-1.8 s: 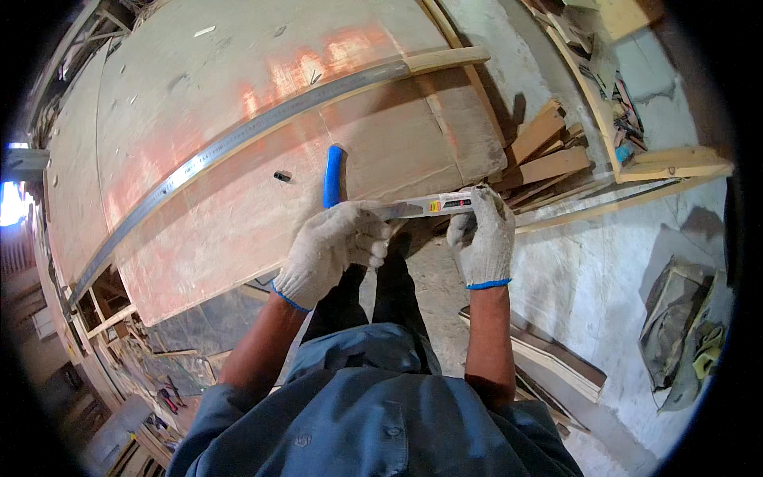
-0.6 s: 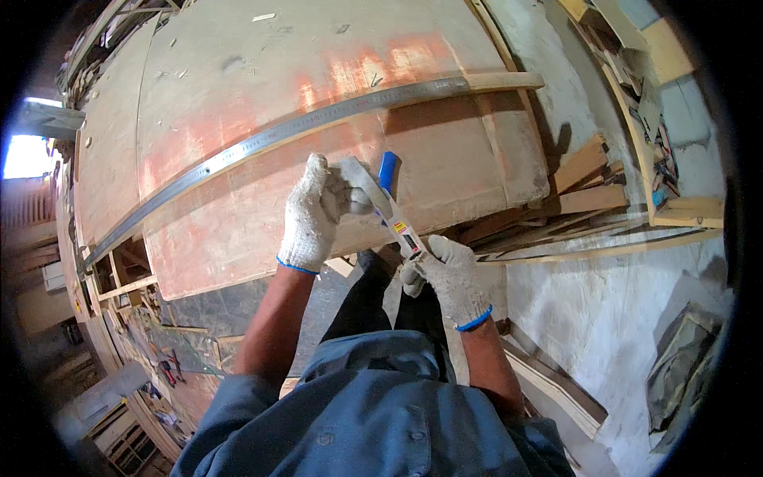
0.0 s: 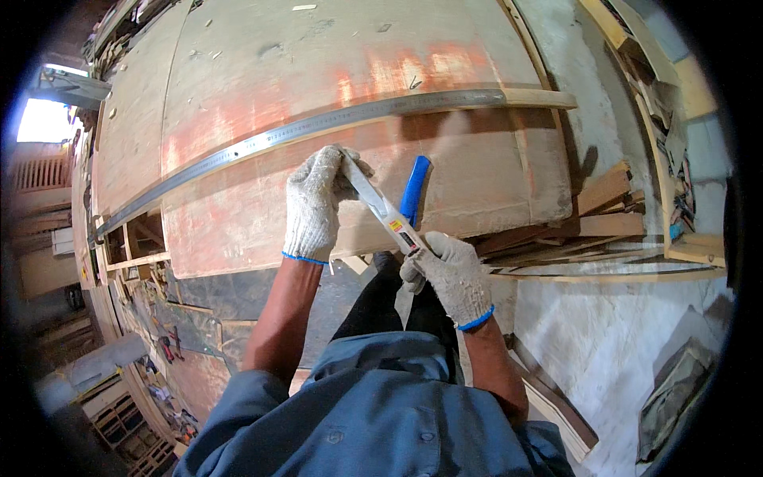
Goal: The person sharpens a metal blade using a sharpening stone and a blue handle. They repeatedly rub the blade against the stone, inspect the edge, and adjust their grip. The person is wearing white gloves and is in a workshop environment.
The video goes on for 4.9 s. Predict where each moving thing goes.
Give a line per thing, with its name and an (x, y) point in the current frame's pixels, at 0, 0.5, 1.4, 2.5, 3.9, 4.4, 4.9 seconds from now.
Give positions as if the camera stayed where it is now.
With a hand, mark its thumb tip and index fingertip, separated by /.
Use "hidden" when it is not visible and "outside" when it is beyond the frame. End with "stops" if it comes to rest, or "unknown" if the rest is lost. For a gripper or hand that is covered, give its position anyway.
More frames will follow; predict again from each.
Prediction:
steel utility knife blade: hidden (365, 177) (371, 184) (372, 179) (336, 164) (361, 167) (369, 175)
left hand: (332, 152)/(354, 157) (355, 163)/(359, 156) (337, 151)/(361, 159) (352, 160)/(366, 164) (295, 139)/(309, 136) (322, 134)/(335, 133) (346, 149)/(354, 150)

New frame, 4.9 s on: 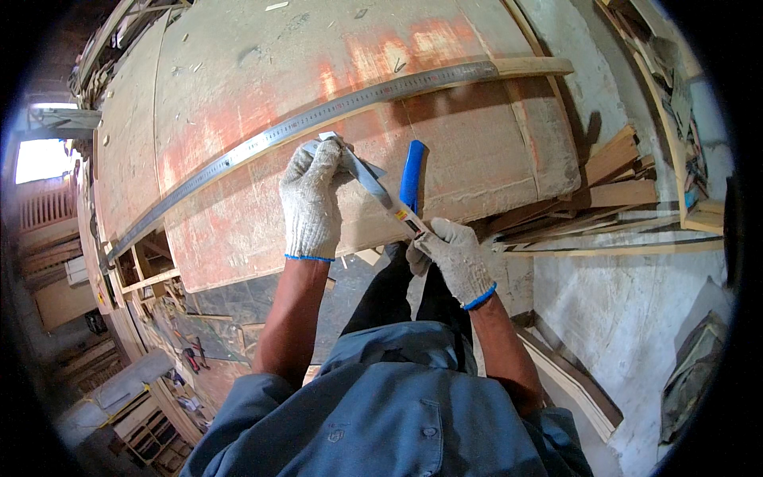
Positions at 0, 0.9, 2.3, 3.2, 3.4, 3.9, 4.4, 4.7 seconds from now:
clear plastic blade case with yellow label: (399, 211) (402, 202) (705, 143) (499, 185) (506, 183) (655, 167) (678, 158) (677, 132)
left hand: (328, 146)/(338, 145) (303, 140)/(330, 129) (399, 201)/(407, 208) (384, 181)/(380, 176) (393, 194)/(391, 187) (383, 190)/(385, 188) stops
right hand: (418, 233)/(414, 244) (419, 223)/(411, 222) (703, 154)/(694, 141) (510, 203)/(499, 204) (513, 205)/(500, 212) (645, 188)/(635, 173) (672, 161)/(660, 150) (665, 129)/(655, 123)

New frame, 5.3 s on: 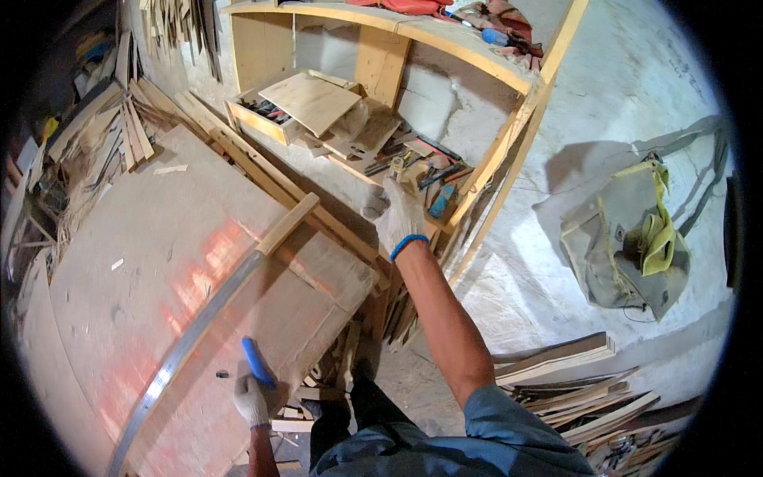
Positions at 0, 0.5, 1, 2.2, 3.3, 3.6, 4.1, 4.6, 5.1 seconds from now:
clear plastic blade case with yellow label: (395, 174) (386, 181) (408, 188) (424, 181) hidden hidden hidden hidden hidden
small black knife slider: (222, 374) (222, 374) (222, 374) (222, 374) (222, 374) (222, 374) (227, 373) (227, 406) (199, 400)
left hand: (251, 380)/(254, 378) (251, 381)/(253, 378) (253, 380)/(253, 378) (256, 379)/(260, 378) (246, 395)/(252, 392) (233, 389)/(238, 385) (226, 378)/(223, 370) (236, 401)/(232, 393) (204, 408)/(207, 392)
right hand: (392, 179)/(382, 183) (385, 188)/(376, 191) (402, 198)/(392, 195) (341, 315)/(338, 324) (269, 377)/(272, 363) (268, 371)/(273, 356) (260, 372)/(267, 359) (245, 377)/(248, 390) (261, 410)/(262, 415)

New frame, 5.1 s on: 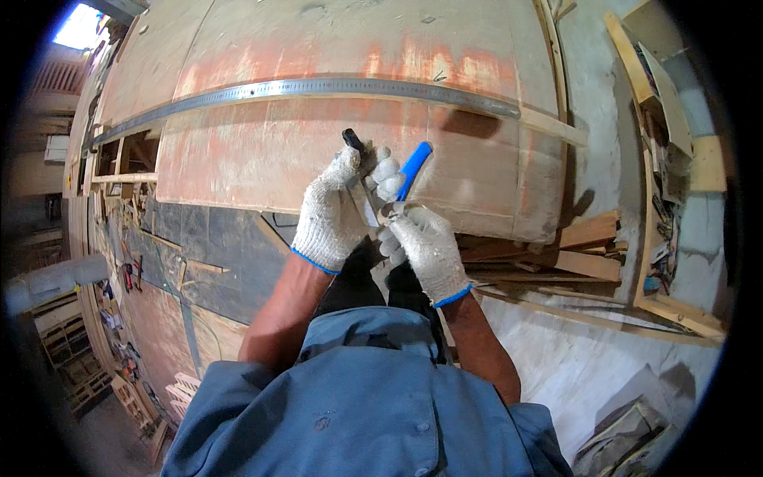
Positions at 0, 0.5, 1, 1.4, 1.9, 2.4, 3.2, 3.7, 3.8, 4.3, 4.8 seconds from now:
steel utility knife blade: (366, 205) (415, 230) (445, 229) (452, 239) (459, 235) (464, 235) (476, 231) (484, 229) (482, 228) (485, 223) (477, 232)
small black knife slider: (353, 141) (384, 175) (406, 218) hidden hidden hidden hidden (448, 261) (446, 260) (437, 251) (433, 265)
left hand: (347, 153)/(369, 144) (379, 191)/(394, 173) (430, 227)/(419, 199) (426, 218)/(428, 228) (426, 240)/(429, 251) (437, 255)/(435, 269) (440, 262)/(441, 251) (419, 280)/(448, 217) (435, 282)/(445, 213) (422, 270)/(432, 219) (409, 268)/(420, 218)
right hand: (393, 217)/(383, 220) (422, 254)/(429, 253) (465, 258)/(467, 257) (475, 237)/(473, 246) (468, 242)/(462, 230) (455, 239)/(449, 247) (457, 256)/(460, 258) (513, 200)/(505, 219) (511, 199)/(503, 217) (512, 195)/(500, 203) (503, 199)/(492, 211)

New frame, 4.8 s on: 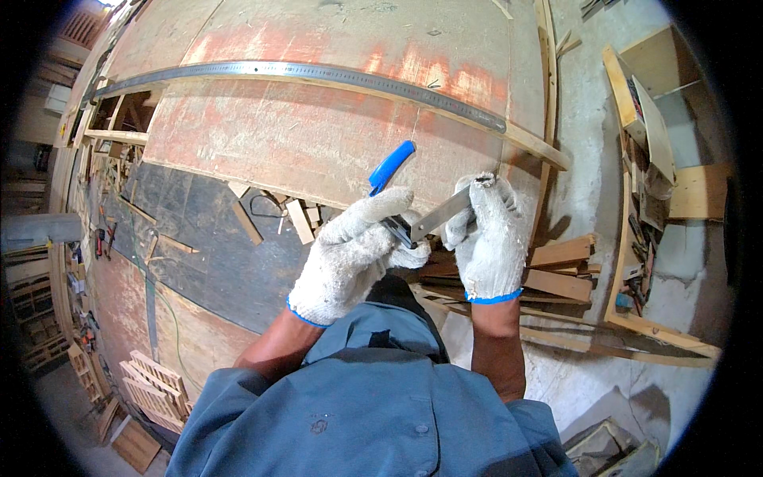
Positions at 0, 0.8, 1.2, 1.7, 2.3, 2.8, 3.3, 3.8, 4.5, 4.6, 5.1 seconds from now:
steel utility knife blade: (447, 210) (442, 213) (438, 213) (435, 216) (438, 227) (450, 238) (439, 235) (425, 239) (345, 220) (345, 218) (361, 212)
small black knife slider: (399, 231) (364, 220) (366, 220) (377, 232) (382, 240) (376, 249) (372, 250) (357, 242) (288, 259) (289, 259) (312, 252)
left hand: (374, 227)/(392, 188) (347, 226)/(356, 177) (347, 226)/(355, 181) (365, 235)/(385, 199) (378, 258)/(388, 219) (383, 269)/(390, 230) (372, 261)/(370, 231) (359, 257)/(339, 234) (300, 279)/(273, 261) (301, 273)/(264, 264) (321, 263)/(291, 265)
right hand: (475, 179)/(463, 191) (481, 187)/(463, 187) (476, 183)/(461, 187) (466, 187)/(453, 190) (468, 207)/(456, 199) (492, 218)/(474, 211) (478, 212)/(464, 208) (461, 205)/(443, 210) (382, 173)/(359, 171) (375, 172)/(363, 175) (397, 167)/(377, 182)

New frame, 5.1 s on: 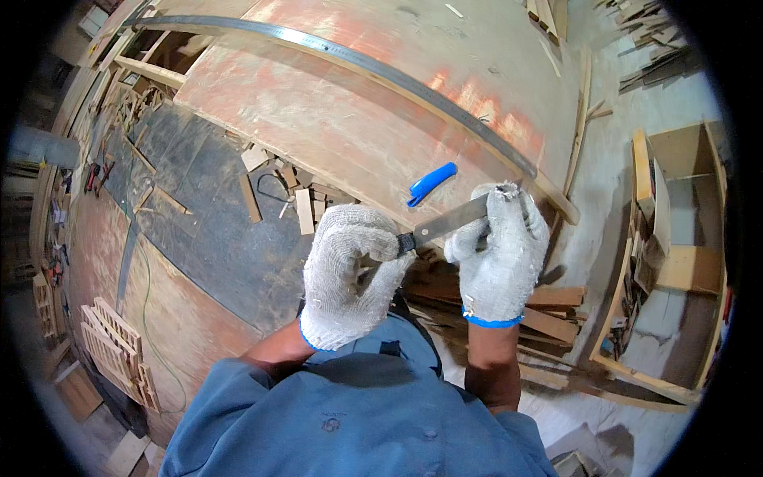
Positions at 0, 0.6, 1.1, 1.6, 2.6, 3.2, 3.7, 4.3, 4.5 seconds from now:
steel utility knife blade: (458, 217) (464, 213) (464, 208) (470, 200) (491, 170) (475, 143) (462, 129) (469, 134) (474, 144)
small black knife slider: (405, 242) (415, 226) (409, 219) (398, 186) (427, 155) (415, 122) (406, 111) (406, 134) (408, 144)
left hand: (404, 255)/(389, 250) (405, 235)/(394, 216) (403, 231)/(397, 195) (386, 202)/(379, 139) (418, 160)/(423, 137) (397, 116)/(418, 142) (382, 71)/(435, 143) (399, 145)/(409, 139) (393, 151)/(406, 141)
right hand: (502, 189)/(480, 195) (491, 196)/(479, 197) (493, 188)/(480, 189) (516, 197)/(496, 187) (534, 181)/(500, 163) (507, 144)/(499, 136) (491, 119)/(482, 122) (508, 127)/(494, 121) (510, 139)/(501, 130)

